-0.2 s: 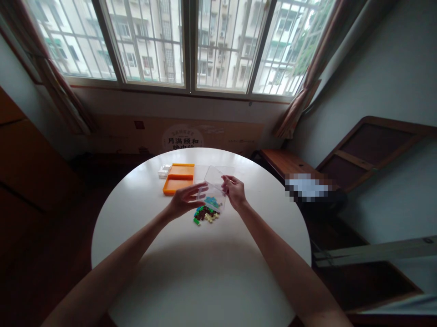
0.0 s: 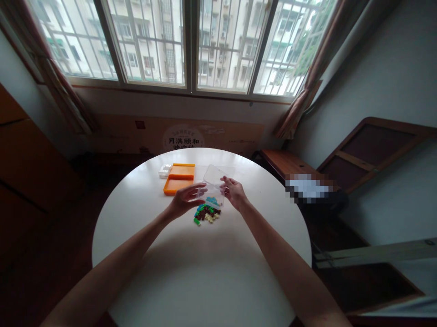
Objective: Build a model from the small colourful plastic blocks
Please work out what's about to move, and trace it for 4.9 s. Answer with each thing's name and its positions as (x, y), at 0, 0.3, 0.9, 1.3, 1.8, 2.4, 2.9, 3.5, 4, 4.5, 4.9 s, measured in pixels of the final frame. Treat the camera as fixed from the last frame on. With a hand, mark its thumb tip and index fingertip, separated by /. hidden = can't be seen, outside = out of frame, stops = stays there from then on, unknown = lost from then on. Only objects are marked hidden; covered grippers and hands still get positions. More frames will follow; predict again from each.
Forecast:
orange hinged plastic case: (180, 179) (180, 179) (180, 179) (180, 179) (180, 179) (180, 179) (180, 179) (180, 179) (176, 179) (167, 176) (167, 177)
clear hinged plastic box: (215, 185) (215, 180) (245, 182) (244, 179) (244, 179) (244, 179) (244, 179) (244, 179) (241, 178) (229, 174) (227, 175)
clear hinged plastic box: (200, 175) (200, 175) (200, 175) (200, 175) (200, 175) (200, 175) (200, 175) (200, 175) (203, 180) (192, 177) (191, 175)
clear hinged plastic box: (224, 179) (224, 179) (224, 179) (224, 179) (224, 179) (224, 179) (224, 179) (224, 179) (221, 180) (210, 177) (209, 172)
small clear box with label: (165, 171) (165, 171) (165, 171) (165, 171) (165, 171) (167, 171) (160, 172) (187, 186) (191, 191) (181, 187) (182, 184)
left hand: (204, 202)/(204, 186) (202, 197)/(198, 175) (193, 195)/(195, 187) (193, 197)/(197, 188) (194, 198)/(197, 188) (170, 172)/(169, 165) (163, 175)/(160, 169) (188, 193)/(190, 181) (192, 199)/(193, 186) (181, 194)/(183, 181) (185, 191)/(182, 178)
right hand: (222, 175)/(222, 181) (219, 178)/(218, 182) (252, 181)/(252, 183) (236, 188)/(236, 182) (229, 195)/(230, 183) (229, 195)/(229, 186) (229, 195)/(229, 187) (229, 194)/(228, 184) (225, 195)/(224, 188) (215, 187)/(215, 178) (221, 181)/(221, 174)

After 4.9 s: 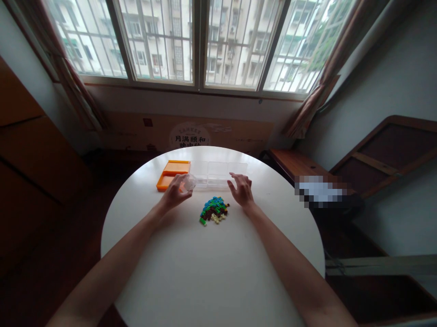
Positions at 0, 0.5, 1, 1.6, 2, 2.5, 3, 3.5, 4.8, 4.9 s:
small clear box with label: (188, 183) (202, 188) (200, 187) (214, 189) (213, 185) (229, 162) (254, 177) stops
pile of small colourful blocks: (214, 211) (214, 211) (214, 211) (214, 211) (214, 211) (214, 211) (214, 211) (218, 210) (206, 203) (206, 204)
left hand: (191, 190)/(189, 177) (204, 199)/(205, 183) (205, 193)/(201, 179) (209, 202)/(210, 184) (208, 199)/(205, 184) (203, 191)/(194, 170) (202, 197)/(204, 194) (216, 232)/(224, 202) (203, 190)/(204, 195) (202, 190)/(203, 194)
right hand: (228, 181)/(229, 174) (207, 192)/(207, 177) (206, 195)/(201, 187) (224, 176)/(222, 178) (221, 179)/(219, 178) (228, 176)/(225, 174) (259, 186)/(255, 184) (231, 189)/(227, 189) (201, 208)/(202, 197) (204, 204)/(204, 195)

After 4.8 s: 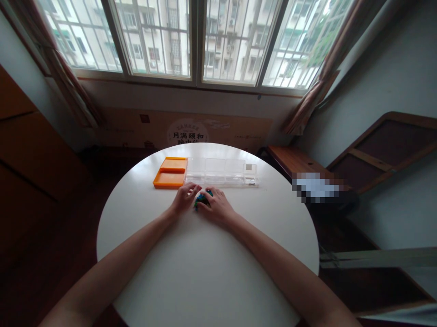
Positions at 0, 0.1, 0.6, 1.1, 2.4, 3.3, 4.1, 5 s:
pile of small colourful blocks: (203, 199) (203, 200) (210, 200) (210, 200) (210, 200) (210, 200) (210, 200) (219, 199)
small dark brown block: hidden hidden hidden hidden hidden (218, 192) (206, 194) (234, 181)
left hand: (200, 186)/(201, 191) (199, 186)/(201, 190) (204, 197)/(205, 194) (204, 210)/(208, 192) (205, 209)/(210, 194) (207, 200)/(208, 190) (203, 187)/(201, 192) (228, 207)/(224, 192)
right hand: (199, 204)/(199, 193) (201, 200)/(201, 191) (217, 194)/(214, 194) (216, 202)/(216, 203) (220, 196)/(219, 197) (216, 194)/(214, 195) (209, 193)/(207, 195) (237, 181)/(233, 181)

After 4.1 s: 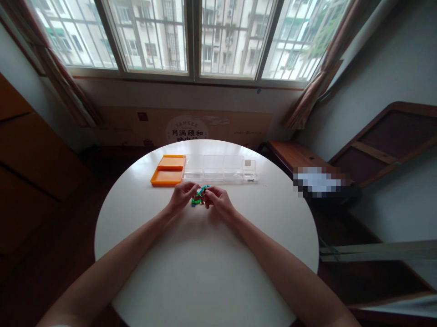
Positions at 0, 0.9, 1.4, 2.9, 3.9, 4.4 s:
pile of small colourful blocks: (201, 197) (217, 196) (219, 194) (206, 195) stops
small dark brown block: (203, 192) (233, 177) (230, 178) (205, 189) stops
left hand: (200, 185)/(199, 190) (226, 204)/(223, 189) (224, 197)/(224, 187) (206, 192)/(205, 188) stops
right hand: (206, 190)/(205, 193) (235, 177)/(231, 178) (232, 177)/(229, 179) (208, 190)/(206, 192) stops

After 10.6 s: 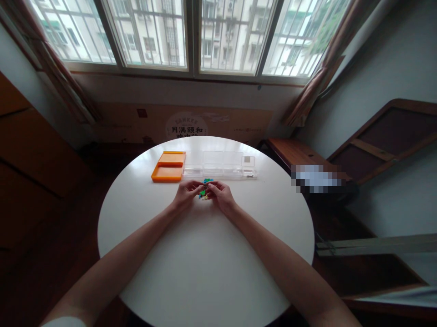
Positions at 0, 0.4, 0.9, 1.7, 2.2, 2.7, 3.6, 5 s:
small dark brown block: (206, 184) (206, 184) (206, 185) (216, 179) (206, 170) (188, 171) stops
right hand: (208, 185)/(207, 185) (208, 185)/(209, 184) (208, 185)/(208, 184) (218, 178)/(218, 179) (205, 170)/(207, 170) (220, 182)/(217, 180) (225, 190)/(221, 188) (220, 186)/(220, 186)

